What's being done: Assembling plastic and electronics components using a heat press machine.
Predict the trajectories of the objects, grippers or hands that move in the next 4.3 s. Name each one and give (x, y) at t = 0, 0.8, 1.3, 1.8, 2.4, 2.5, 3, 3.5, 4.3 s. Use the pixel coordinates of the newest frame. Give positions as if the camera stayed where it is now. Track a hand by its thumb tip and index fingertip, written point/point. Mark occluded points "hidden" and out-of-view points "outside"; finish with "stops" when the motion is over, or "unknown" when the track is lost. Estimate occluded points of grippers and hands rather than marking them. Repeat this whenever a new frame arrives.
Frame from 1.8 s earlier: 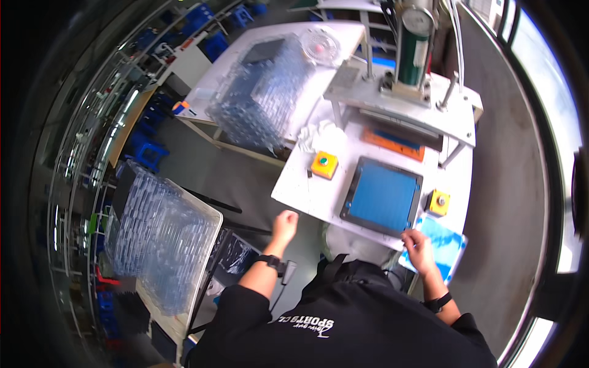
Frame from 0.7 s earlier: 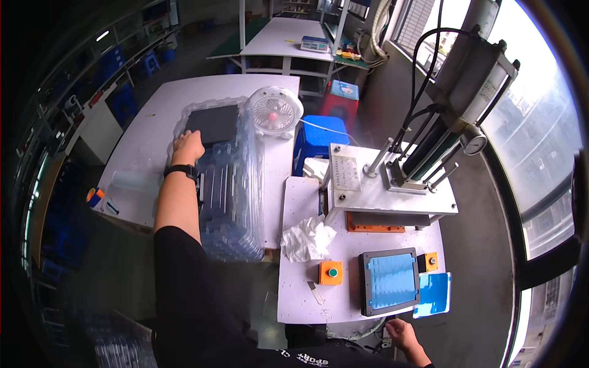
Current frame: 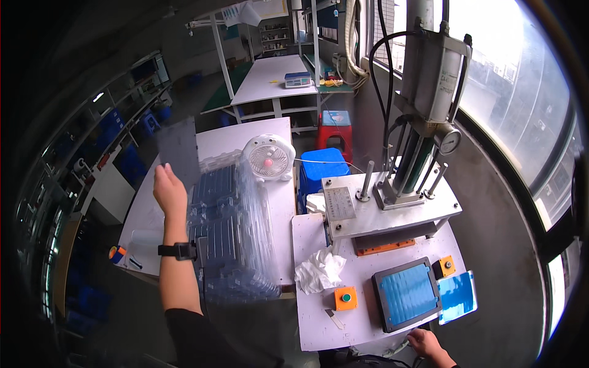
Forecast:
dark gray plastic panel: (179, 152) (422, 317) (436, 324) (419, 300) (416, 290) (416, 290) (413, 290) (410, 286) (455, 273)
blue film sheet: (409, 293) (409, 293) (409, 293) (409, 293) hidden hidden hidden hidden (475, 239)
left hand: (168, 164)/(168, 170) (377, 324)/(378, 324) (386, 318)/(380, 303) (380, 318)/(376, 318) (375, 310)/(372, 309) (375, 310)/(372, 310) (375, 310)/(371, 310) (380, 311)/(375, 310) (389, 281)/(392, 275)
right hand: (409, 337)/(410, 335) (424, 308)/(422, 302) (441, 300)/(437, 298) (431, 305)/(433, 293) (425, 294)/(428, 290) (425, 295)/(428, 291) (426, 295)/(428, 290) (391, 299)/(392, 279) (475, 258)/(468, 261)

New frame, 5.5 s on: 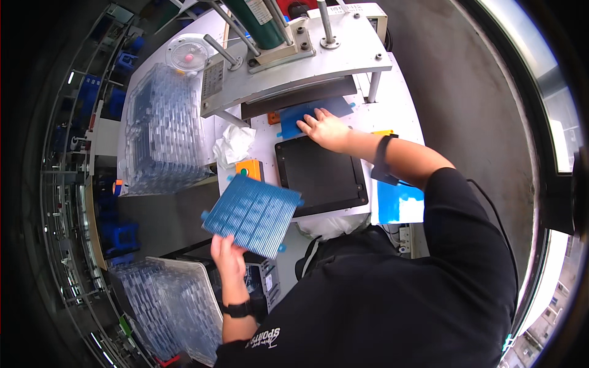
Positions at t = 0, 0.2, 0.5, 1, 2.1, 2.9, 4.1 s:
dark gray plastic panel: (318, 112) (302, 110) hidden hidden hidden hidden hidden
blue film sheet: (296, 121) (285, 114) hidden hidden hidden hidden hidden
ribbed panel with blue film: (252, 215) (234, 245) (236, 264) (222, 247) (278, 263) (290, 361) outside
left hand: (230, 236)/(228, 222) (219, 271)/(212, 260) (225, 289)/(221, 280) (216, 268)/(214, 263) (222, 304)/(220, 286) (266, 358)/(271, 359) outside
right hand: (315, 132)/(300, 120) (304, 117)/(291, 108) (304, 113)/(293, 105) (314, 144)/(324, 140) (255, 232)/(261, 218) (272, 352)/(255, 351) outside

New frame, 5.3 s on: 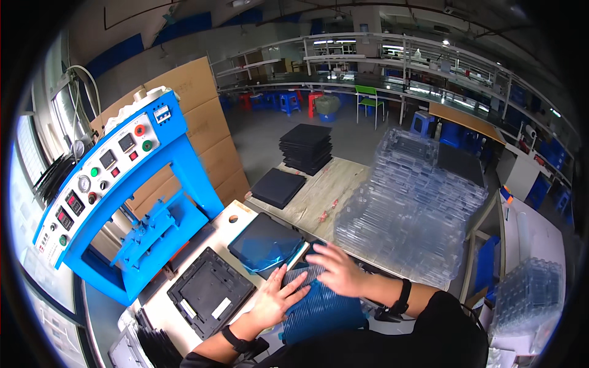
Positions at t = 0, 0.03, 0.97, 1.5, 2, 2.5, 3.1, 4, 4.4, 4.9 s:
ribbed panel with blue film: (320, 305) (320, 306) (317, 296) (315, 246) (274, 327) (221, 258) (202, 300) (211, 304) stops
dark plastic cover plate: (126, 351) (126, 351) (126, 351) (126, 351) (126, 351) (126, 351) (106, 351) (176, 275) (220, 219) (261, 216)
dark plastic cover plate with clips: hidden hidden hidden hidden (160, 250) (160, 250) (160, 250) (160, 250) (166, 255) (161, 272)
left hand: (288, 308)/(309, 289) (287, 310)/(308, 291) (293, 308)/(305, 297) (314, 287)/(309, 266) (252, 304)/(266, 301) (151, 353)/(138, 350) (114, 356)/(118, 364) (169, 289)/(174, 287) (155, 269)/(148, 271) (150, 263)/(146, 260)
right hand: (323, 283)/(326, 279) (323, 285)/(328, 283) (346, 288)/(341, 281) (318, 241)/(315, 233) (265, 324)/(252, 328) (212, 263)/(206, 262) (207, 312)/(208, 303) (206, 268)/(191, 250) (248, 221)/(242, 217) (281, 228)/(283, 224)

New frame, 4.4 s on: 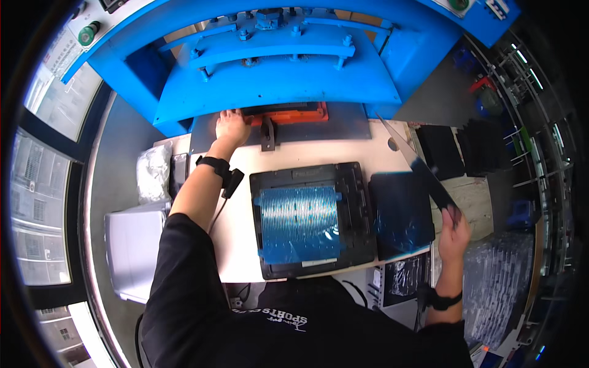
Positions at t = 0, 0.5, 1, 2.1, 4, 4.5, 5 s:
dark plastic cover plate: (423, 173) (450, 210) (364, 144) (279, 114) (279, 98) (279, 98) hidden
dark plastic cover plate with clips: (281, 108) (269, 139) (250, 197) (120, 258) hidden hidden (170, 154)
left hand: (253, 116)/(238, 109) (247, 98)/(243, 89) (182, 206)/(175, 214) (97, 307)/(110, 313) unknown
right hand: (446, 216)/(447, 204) (456, 255)/(457, 249) (388, 164)/(376, 147) (253, 129)/(251, 108) (309, 136)/(313, 107) (318, 132)/(321, 105) (445, 37)/(473, 16)

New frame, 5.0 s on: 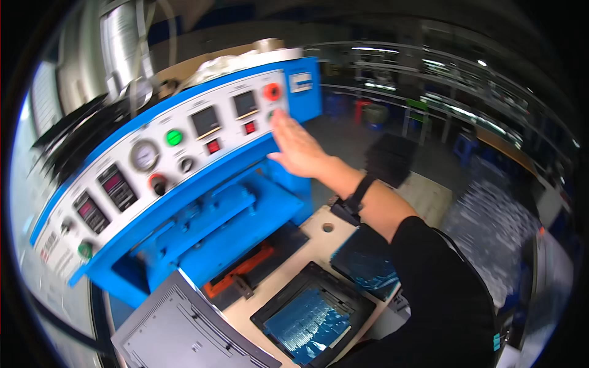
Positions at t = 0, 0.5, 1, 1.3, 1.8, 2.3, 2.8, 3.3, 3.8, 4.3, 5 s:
dark plastic cover plate with clips: (184, 336) (357, 256) (479, 295) (481, 290) (488, 289) (492, 288) (485, 294) (482, 298) (481, 295) (460, 286) (490, 288)
left hand: outside (296, 304)/(283, 307) (423, 291)/(415, 293) (444, 279)/(438, 274) (445, 283)/(448, 270) (435, 296)/(447, 274) (426, 327)/(442, 284) (423, 318)/(435, 289) (414, 309)/(429, 285) (461, 306)/(458, 276) (467, 304)/(449, 286)
right hand: (266, 159)/(268, 125) (382, 303)/(380, 273) (492, 296)/(497, 288) (490, 301)/(495, 292) (512, 309)/(500, 286) (523, 316)/(507, 290) (528, 308)/(503, 289) (529, 300)/(499, 289) (517, 297)/(501, 284) (490, 289)/(489, 290) (517, 290)/(510, 278)

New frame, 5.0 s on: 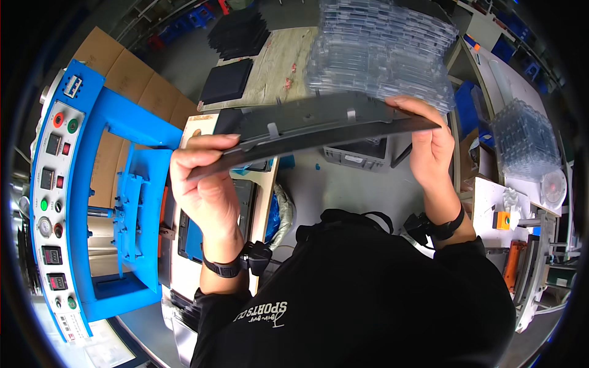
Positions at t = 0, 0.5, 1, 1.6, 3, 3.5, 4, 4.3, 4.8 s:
dark plastic cover plate with clips: (311, 129) (307, 129) (262, 134) (289, 150) (273, 163) (288, 153) (340, 131) (203, 186) (198, 164)
left hand: (207, 184)/(213, 153) (209, 194)/(204, 164) (291, 164)/(259, 155) (224, 187)/(198, 150) (208, 190)/(187, 164) (225, 184)/(204, 173) (297, 194)/(290, 187) (193, 235)/(206, 227) (184, 215)/(193, 208)
right hand: (418, 122)/(401, 102) (432, 135)/(402, 101) (339, 154)/(343, 108) (385, 139)/(371, 121) (367, 141)/(355, 122) (372, 141)/(364, 119) (400, 95)/(399, 69) (323, 138)/(314, 120) (256, 179)/(255, 183)

